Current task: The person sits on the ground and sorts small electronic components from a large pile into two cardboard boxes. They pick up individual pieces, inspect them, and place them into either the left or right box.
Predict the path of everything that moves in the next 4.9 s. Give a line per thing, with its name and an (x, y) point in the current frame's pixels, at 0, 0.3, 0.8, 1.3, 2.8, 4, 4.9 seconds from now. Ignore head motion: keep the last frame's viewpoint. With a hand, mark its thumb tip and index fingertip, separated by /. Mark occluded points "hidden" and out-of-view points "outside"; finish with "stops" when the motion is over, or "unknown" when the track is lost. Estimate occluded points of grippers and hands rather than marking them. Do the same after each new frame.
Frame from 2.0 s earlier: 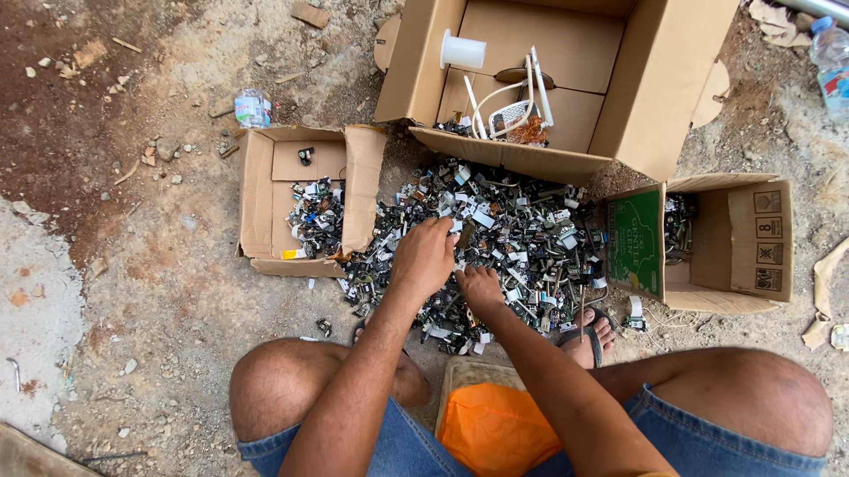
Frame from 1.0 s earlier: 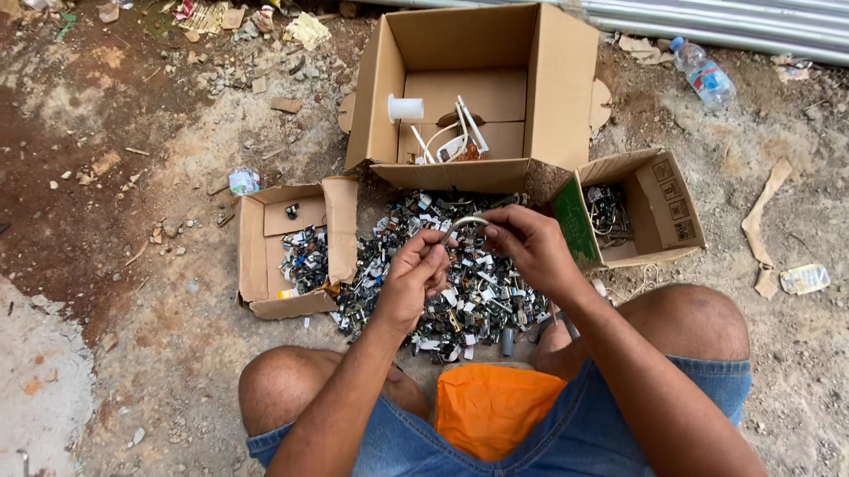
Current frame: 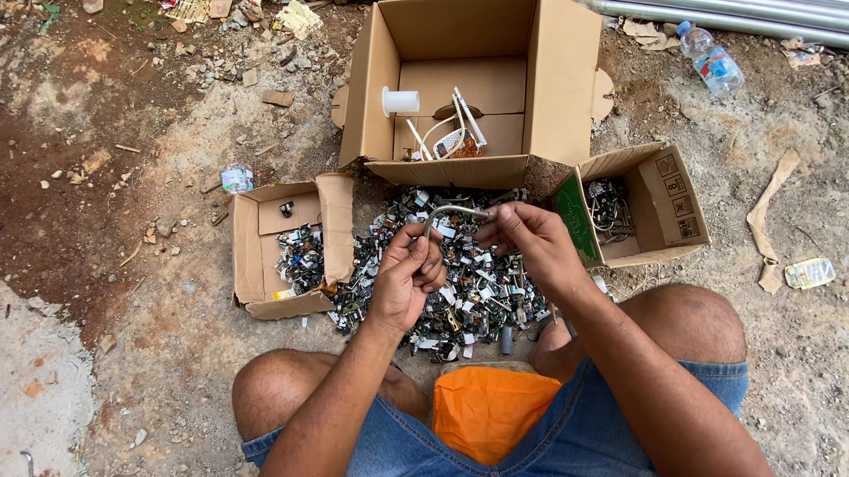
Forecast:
bent metal tube: (450, 208) (448, 208) (448, 219) (453, 232) (449, 239) stops
left hand: (426, 237)/(438, 233) (427, 238)/(440, 234) (426, 234)/(448, 226) (428, 240)/(443, 234) (437, 240)/(455, 244) (434, 238)/(453, 243) (424, 248)/(441, 242)
right hand: (501, 209)/(482, 217) (487, 226)/(488, 197) (486, 228)/(483, 216) (486, 226)/(477, 231) (466, 242)/(464, 217) (472, 240)/(476, 235) (470, 241)/(475, 235)

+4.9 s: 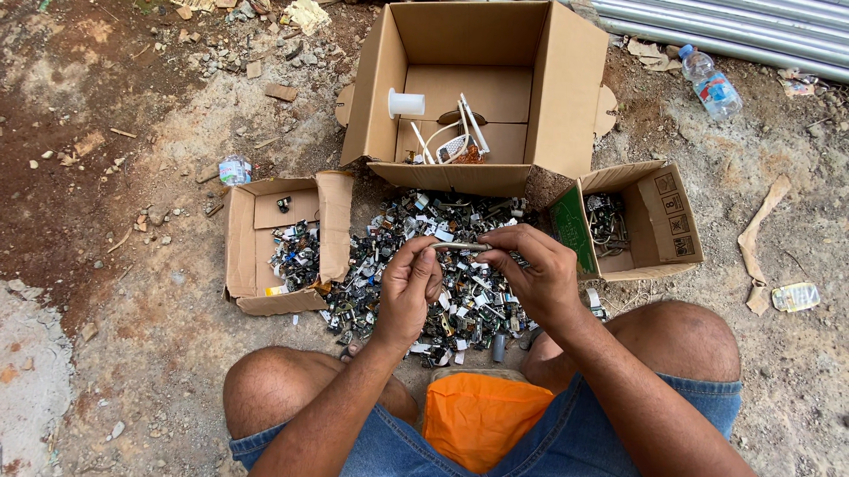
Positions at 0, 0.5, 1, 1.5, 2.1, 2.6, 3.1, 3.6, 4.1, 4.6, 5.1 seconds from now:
bent metal tube: (455, 245) (454, 250) (454, 248) (461, 248) (483, 245) (639, 208) (589, 237) hidden hidden hidden hidden
left hand: (428, 252)/(445, 247) (434, 260)/(447, 253) (431, 256)/(442, 248) (438, 251)/(458, 254) (463, 253)/(480, 250) (627, 208)/(637, 205) (586, 228)/(593, 231) (555, 253)/(554, 243) (396, 226)/(410, 218) (346, 208)/(363, 203) (350, 205)/(366, 202)
right hand: (477, 248)/(482, 242) (477, 249)/(486, 243) (475, 251)/(483, 243) (476, 250)/(483, 257) (514, 212)/(504, 235) (696, 175)/(673, 227) (753, 186)/(738, 200) (711, 200)/(712, 198) (606, 225)/(619, 210) (479, 268)/(485, 244) (486, 259)/(492, 242)

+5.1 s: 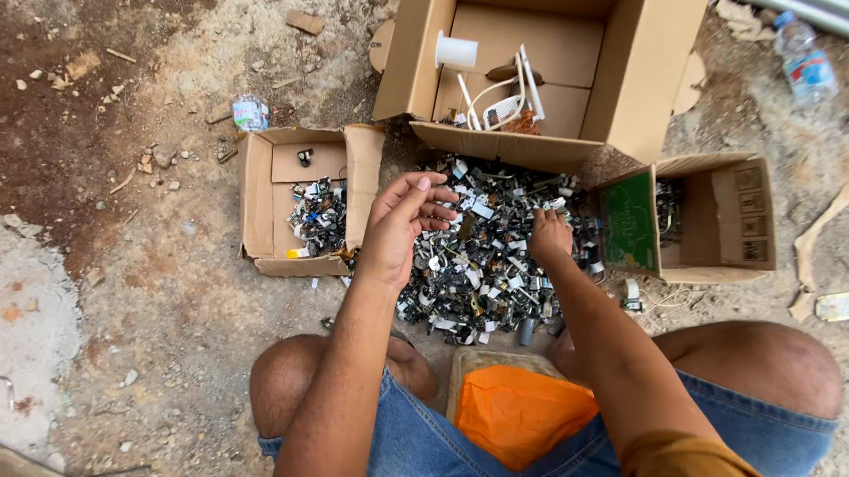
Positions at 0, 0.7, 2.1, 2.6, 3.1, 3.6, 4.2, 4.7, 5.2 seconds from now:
small black circuit module with blue-tipped ribbon: hidden hidden (546, 237) (556, 227) (556, 225) (537, 227) (397, 246) (331, 230) hidden
left hand: (425, 181)/(441, 178) (446, 184)/(462, 183) (525, 230)/(534, 224) (552, 243)/(547, 203) (548, 237)/(540, 202) (519, 238)/(536, 214) (255, 234)/(241, 228) (164, 266)/(175, 292) (184, 252)/(193, 284)
right hand: (529, 237)/(538, 219) (521, 238)/(531, 220) (577, 239)/(567, 223) (579, 225)/(570, 211) (575, 229)/(572, 213) (558, 230)/(557, 216) (397, 249)/(402, 239) (330, 227)/(338, 223) (417, 228)/(416, 218)

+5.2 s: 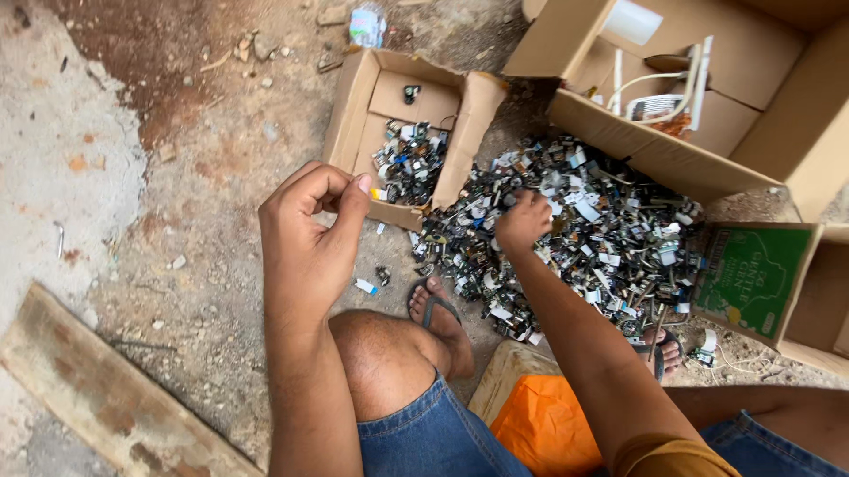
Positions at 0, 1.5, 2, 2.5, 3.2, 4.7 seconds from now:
circuit module with metal plate and white ribbon cable: hidden (587, 234) (638, 168) (677, 213) (685, 223) (664, 181)
left hand: (365, 171)/(361, 211) (577, 144)/(549, 165) (608, 181)/(604, 157) (651, 203)/(651, 177) (659, 243)/(651, 201) (661, 206)/(694, 156)
right hand: (515, 205)/(519, 195) (580, 244)/(591, 244) (620, 169)/(681, 133) (616, 229)/(708, 168) (639, 241)/(712, 181) (661, 206)/(688, 203)

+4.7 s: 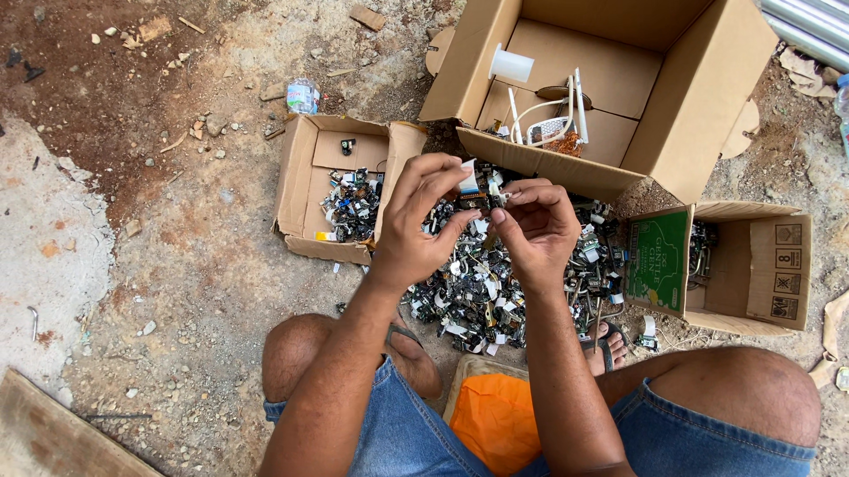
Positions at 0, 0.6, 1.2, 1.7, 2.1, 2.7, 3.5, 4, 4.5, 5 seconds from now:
circuit module with metal plate and white ribbon cable: (480, 189) (377, 229) hidden hidden hidden hidden hidden hidden hidden hidden
black component with round gray motor: hidden hidden hidden hidden (467, 230) (561, 275) (576, 274) (568, 263) (570, 257) (571, 254)
left hand: (477, 208)/(472, 169) (243, 188)/(238, 182) (269, 192)/(261, 197) (294, 182)/(282, 192) (344, 175)/(327, 175) (546, 295)/(550, 263) (555, 284)/(560, 252) (541, 263)/(549, 237) (546, 261)/(551, 233) (550, 257)/(552, 226)
right hand: (494, 209)/(514, 203) (383, 229)/(389, 218) (423, 235)/(421, 216) (451, 247)/(453, 231) (460, 243)/(461, 225) (573, 289)/(579, 251) (573, 295)/(601, 274) (561, 288)/(596, 268) (562, 277)/(595, 256) (565, 271)/(594, 258)

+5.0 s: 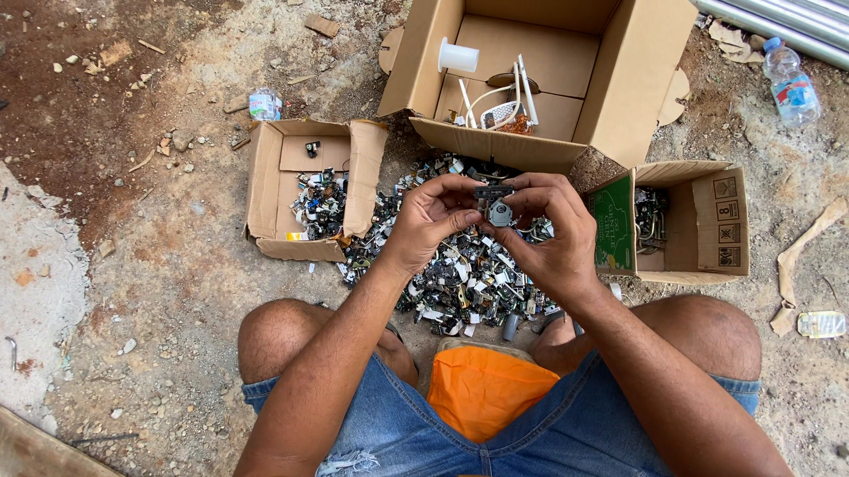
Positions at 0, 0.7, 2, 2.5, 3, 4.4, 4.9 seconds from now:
black component with round gray motor: (495, 205) (496, 205) (495, 211) (478, 211) (375, 229) hidden hidden
left hand: (480, 213)/(480, 185) (480, 212)/(482, 189) (483, 228)/(488, 202) (460, 212)/(477, 190) (205, 185)/(209, 170) (227, 172)/(235, 182) (276, 175)/(281, 181)
right hand: (486, 219)/(508, 202) (487, 220)/(508, 191) (516, 202)/(504, 227) (489, 225)/(480, 201) (382, 243)/(384, 219) (450, 258)/(446, 246) (444, 289)/(440, 273)

